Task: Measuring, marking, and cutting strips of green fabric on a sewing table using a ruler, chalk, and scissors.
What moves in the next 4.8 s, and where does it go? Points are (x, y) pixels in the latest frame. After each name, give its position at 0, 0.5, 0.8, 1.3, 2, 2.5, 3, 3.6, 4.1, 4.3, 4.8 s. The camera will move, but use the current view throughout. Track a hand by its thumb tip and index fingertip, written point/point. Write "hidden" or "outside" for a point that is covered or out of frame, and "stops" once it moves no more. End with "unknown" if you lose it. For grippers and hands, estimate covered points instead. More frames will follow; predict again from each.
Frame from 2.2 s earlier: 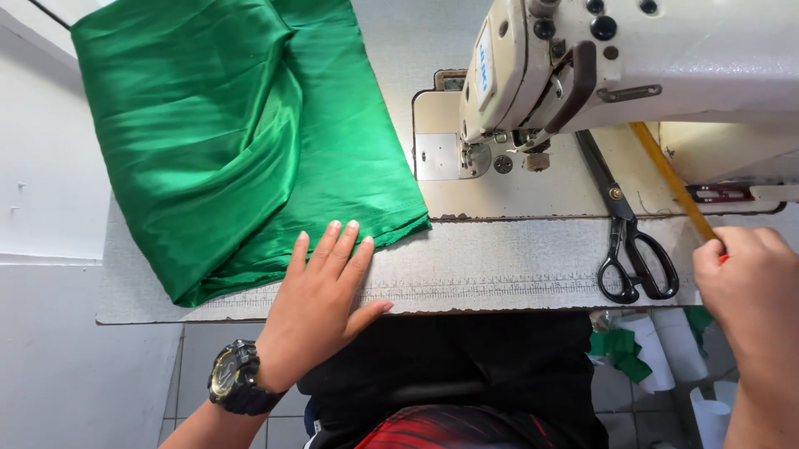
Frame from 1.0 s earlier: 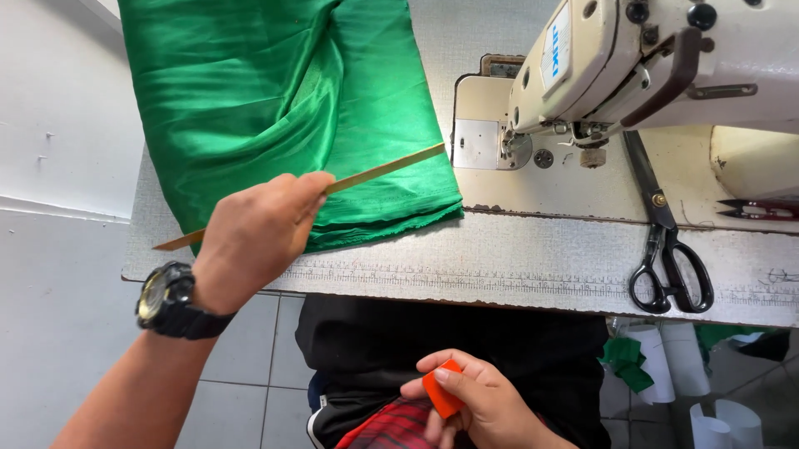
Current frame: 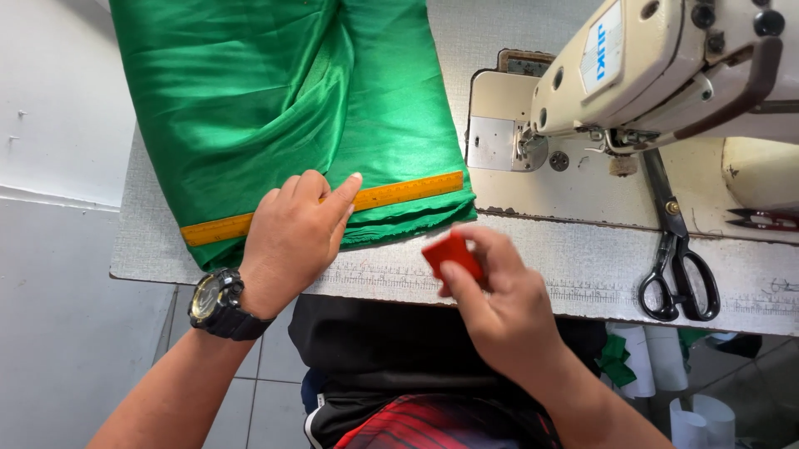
yellow ruler: (327, 207) (322, 206) (317, 207) (317, 208) (291, 87) (304, 92) (302, 92) (298, 95) (290, 71) outside outside
orange tailor's chalk: (452, 258) (412, 204) (407, 204) (395, 225) (453, 255) (448, 243) (382, 90) (371, 125) (374, 232) stops
folded green satin fabric: (290, 118) (290, 118) (290, 118) (290, 118) (290, 118) (290, 118) (290, 118) (290, 118) (282, 132) (289, 136) (292, 133)
left hand: (346, 207)/(355, 180) (345, 203)/(352, 176) (342, 203)/(349, 176) (343, 203)/(348, 178) (322, 88)/(326, 61) (331, 92)/(335, 68) (327, 92)/(330, 71) (324, 91)/(328, 75) (314, 72)/(320, 55) outside outside
right hand: (449, 271)/(446, 243) (413, 209)/(414, 176) (409, 212)/(410, 176) (398, 232)/(394, 202) (451, 266)/(455, 220) (447, 244)/(445, 200) (378, 90)/(384, 60) (371, 126)/(378, 117) (374, 248)/(369, 207) (376, 249)/(376, 209) (377, 245)/(376, 204)

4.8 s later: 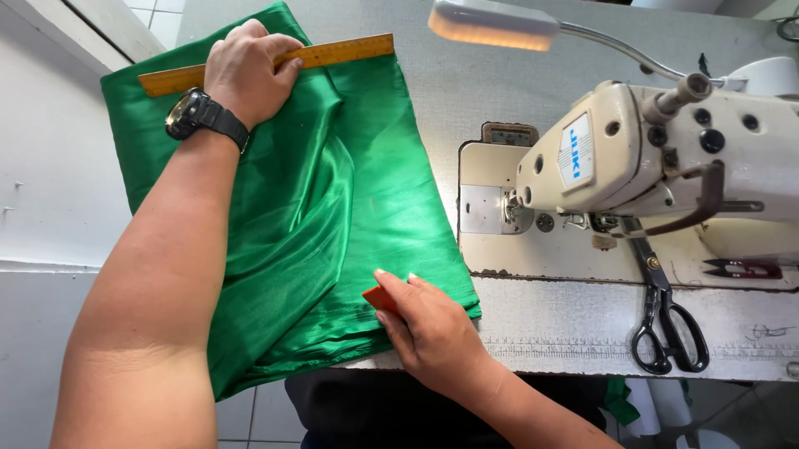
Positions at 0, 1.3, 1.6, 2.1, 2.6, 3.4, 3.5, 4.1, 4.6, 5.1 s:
yellow ruler: (268, 64) (272, 73) (267, 75) (348, 188) (409, 261) (384, 264) (383, 262) (372, 247) stops
orange tailor's chalk: (381, 299) (341, 61) (347, 113) (497, 302) (515, 314) (439, 229) (423, 217) (389, 197) (381, 194) (412, 292)
left hand: (299, 60)/(300, 45) (301, 65)/(301, 51) (297, 69)/(295, 60) (346, 155)/(330, 151) (417, 343)/(412, 266) (406, 335)/(380, 262) (406, 339)/(376, 259) (403, 350)/(371, 250) stops
right hand: (381, 315)/(379, 275) (338, 63)/(350, 59) (345, 108)/(348, 97) (498, 310)/(496, 287) (513, 323)/(509, 312) (441, 236)/(442, 203) (424, 221)/(425, 192) (391, 197)/(389, 178) (382, 193)/(382, 176) (406, 303)/(415, 296)

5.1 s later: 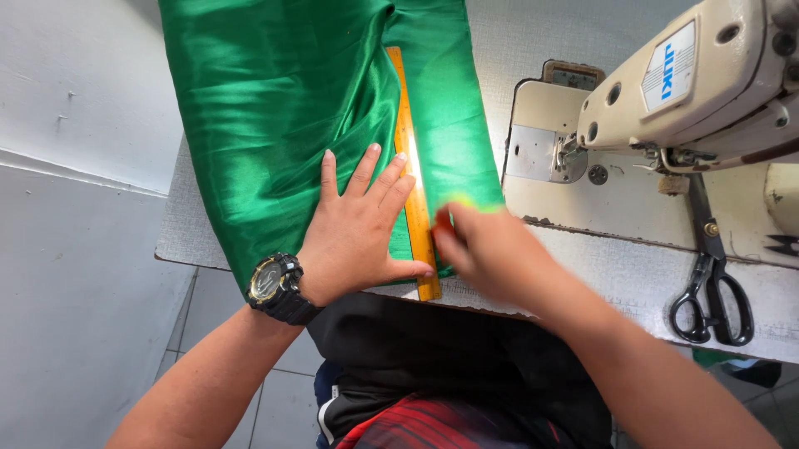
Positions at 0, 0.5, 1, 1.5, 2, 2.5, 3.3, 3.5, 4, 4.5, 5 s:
yellow ruler: (412, 172) (407, 139) (397, 76) (394, 71) (397, 74) (395, 69) (400, 62) (404, 69) (602, 297) (786, 230) (757, 211)
orange tailor's chalk: (446, 224) (464, 216) (464, 221) (429, 133) (430, 121) outside (576, 152) (624, 215) (756, 385) outside (774, 288)
left hand: (432, 277)/(411, 181) (430, 243)/(405, 139) (420, 168)/(398, 69) (414, 167)/(394, 71) (415, 165)/(397, 69) (417, 167)/(394, 68) (425, 156)/(401, 76) (421, 142)/(408, 69) (407, 146)/(386, 78) (418, 143)/(398, 80) (373, 143)/(358, 84)
right hand: (439, 233)/(448, 229) (471, 222)/(470, 199) (472, 224)/(471, 200) (432, 132)/(432, 111) (424, 113)/(429, 92) outside (424, 172)/(436, 146) (436, 166)/(451, 142) (725, 371)/(697, 341) outside (712, 321)/(721, 284)

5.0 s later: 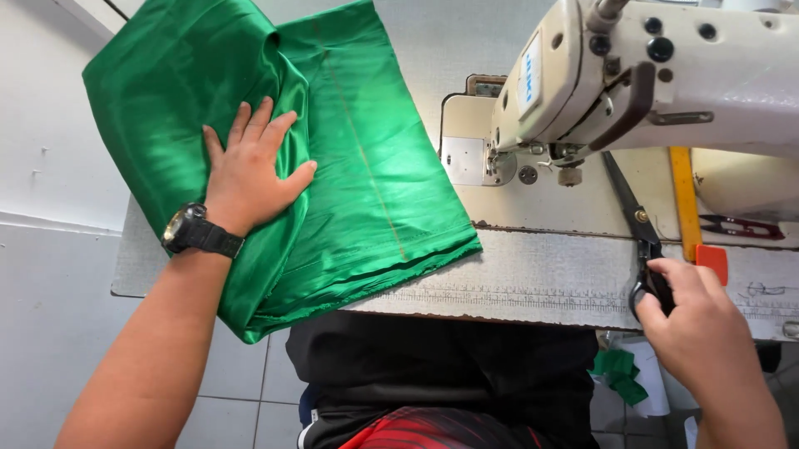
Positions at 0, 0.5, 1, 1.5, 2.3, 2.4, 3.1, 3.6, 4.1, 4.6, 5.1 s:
large black scissors: (645, 232) (512, 394) (444, 349) (453, 359) (445, 333) (443, 330) (427, 296) (430, 294) (417, 272) (402, 238) (386, 208)
left hand: (312, 168)/(293, 116) (315, 168)/(291, 118) (317, 167)/(291, 116) (318, 167)/(293, 116) (318, 167)/(291, 115) (317, 167)/(292, 114) (319, 166)/(291, 113) (318, 167)/(291, 113) (334, 185)/(291, 115) stops
right hand: (649, 304)/(655, 267) outside/(525, 407) (429, 432)/(434, 376) (438, 437)/(447, 400) (429, 401)/(440, 377) (429, 397)/(438, 373) (412, 359)/(420, 336) (414, 356)/(427, 340) (403, 331)/(421, 325) (385, 294)/(409, 294) (366, 256)/(402, 262)

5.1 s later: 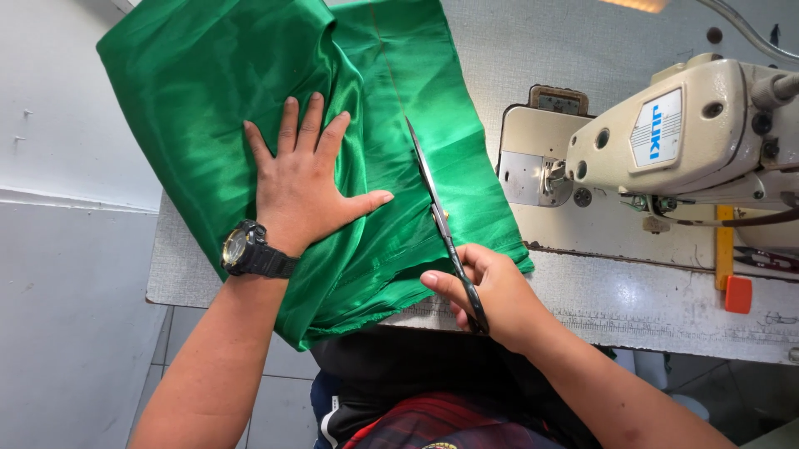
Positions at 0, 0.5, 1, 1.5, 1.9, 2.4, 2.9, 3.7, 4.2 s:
large black scissors: (444, 227) (441, 200) (437, 184) (428, 161) (418, 141) (408, 110) (401, 89) (472, 242) (649, 277)
right hand: (425, 278)/(462, 287) (420, 247)/(448, 257) (417, 231)/(443, 240) (404, 206)/(447, 213) (391, 184)/(431, 191) (380, 149)/(417, 159) (370, 123)/(406, 135) (462, 305)/(472, 281) (624, 338)/(659, 278)

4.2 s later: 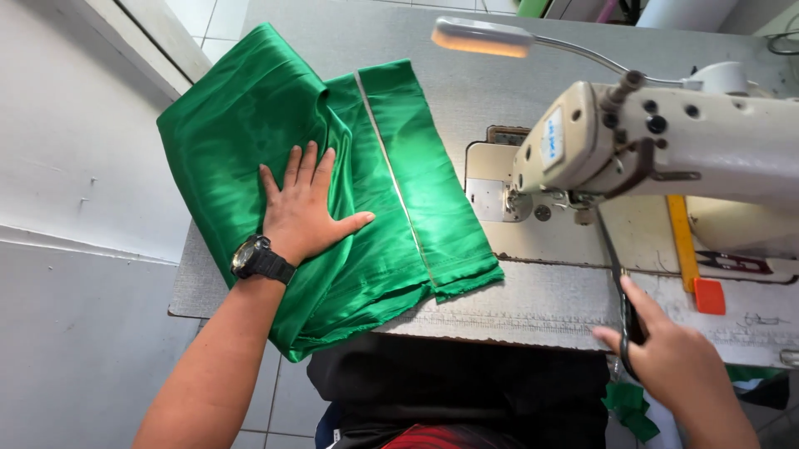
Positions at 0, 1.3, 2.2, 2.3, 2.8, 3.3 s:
large black scissors: (619, 284) (628, 258) stops
green satin strip: (427, 181) (454, 217) (518, 296) (507, 288) (493, 336) (465, 360)
left hand: (371, 218)/(329, 150) (515, 340)/(507, 333) (379, 290)/(385, 278) (280, 251)/(281, 254) (186, 290)/(177, 289) (159, 335)/(146, 336)
right hand: (592, 335)/(621, 280) (563, 367)/(551, 366) (659, 416)/(657, 411) (713, 424)/(710, 415) (793, 426)/(796, 430) (754, 430)/(762, 446)

